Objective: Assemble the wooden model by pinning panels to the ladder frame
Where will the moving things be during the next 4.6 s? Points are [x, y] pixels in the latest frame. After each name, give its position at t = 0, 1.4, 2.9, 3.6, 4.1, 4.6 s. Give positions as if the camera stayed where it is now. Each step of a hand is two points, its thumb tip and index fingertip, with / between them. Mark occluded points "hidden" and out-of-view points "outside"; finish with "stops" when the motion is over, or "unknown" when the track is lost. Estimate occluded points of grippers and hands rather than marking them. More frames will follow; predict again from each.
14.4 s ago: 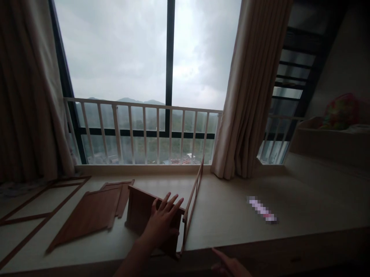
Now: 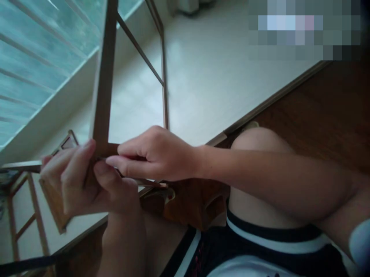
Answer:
brown wooden shelf panel: [58, 173] [57, 173] [62, 165] [55, 157] stops
wooden ladder frame: [136, 54] [110, 53] [119, 51] [124, 57] [121, 59] [120, 54]
small metal hex key: [104, 159] [100, 159] [120, 162] [126, 155] [124, 153] [121, 147]
left hand: [100, 164]/[85, 140] [102, 165]/[85, 136] [111, 159]/[89, 133] [111, 155]/[100, 131] [108, 172]/[105, 145] [111, 160]/[95, 141]
right hand: [105, 167]/[135, 170] [101, 165]/[145, 174] [126, 165]/[136, 165] [129, 163]/[137, 163] [131, 158]/[139, 156] [129, 156]/[141, 154]

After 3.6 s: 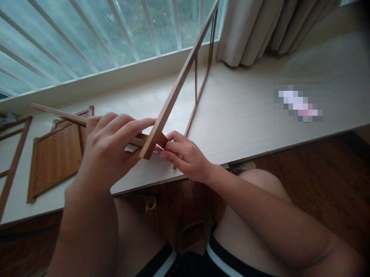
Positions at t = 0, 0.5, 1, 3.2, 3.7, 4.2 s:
brown wooden shelf panel: [84, 125] [87, 127] [90, 126] [126, 135] stops
small metal hex key: [161, 148] [163, 147] [169, 142] [172, 138] [186, 135] [165, 143]
left hand: [149, 144]/[152, 123] [144, 157]/[156, 135] [156, 149]/[159, 131] unknown
right hand: [163, 157]/[163, 159] [169, 153]/[170, 153] [174, 151]/[178, 153] [176, 145]/[179, 149] [184, 138]/[184, 145] [178, 154]/[165, 146]

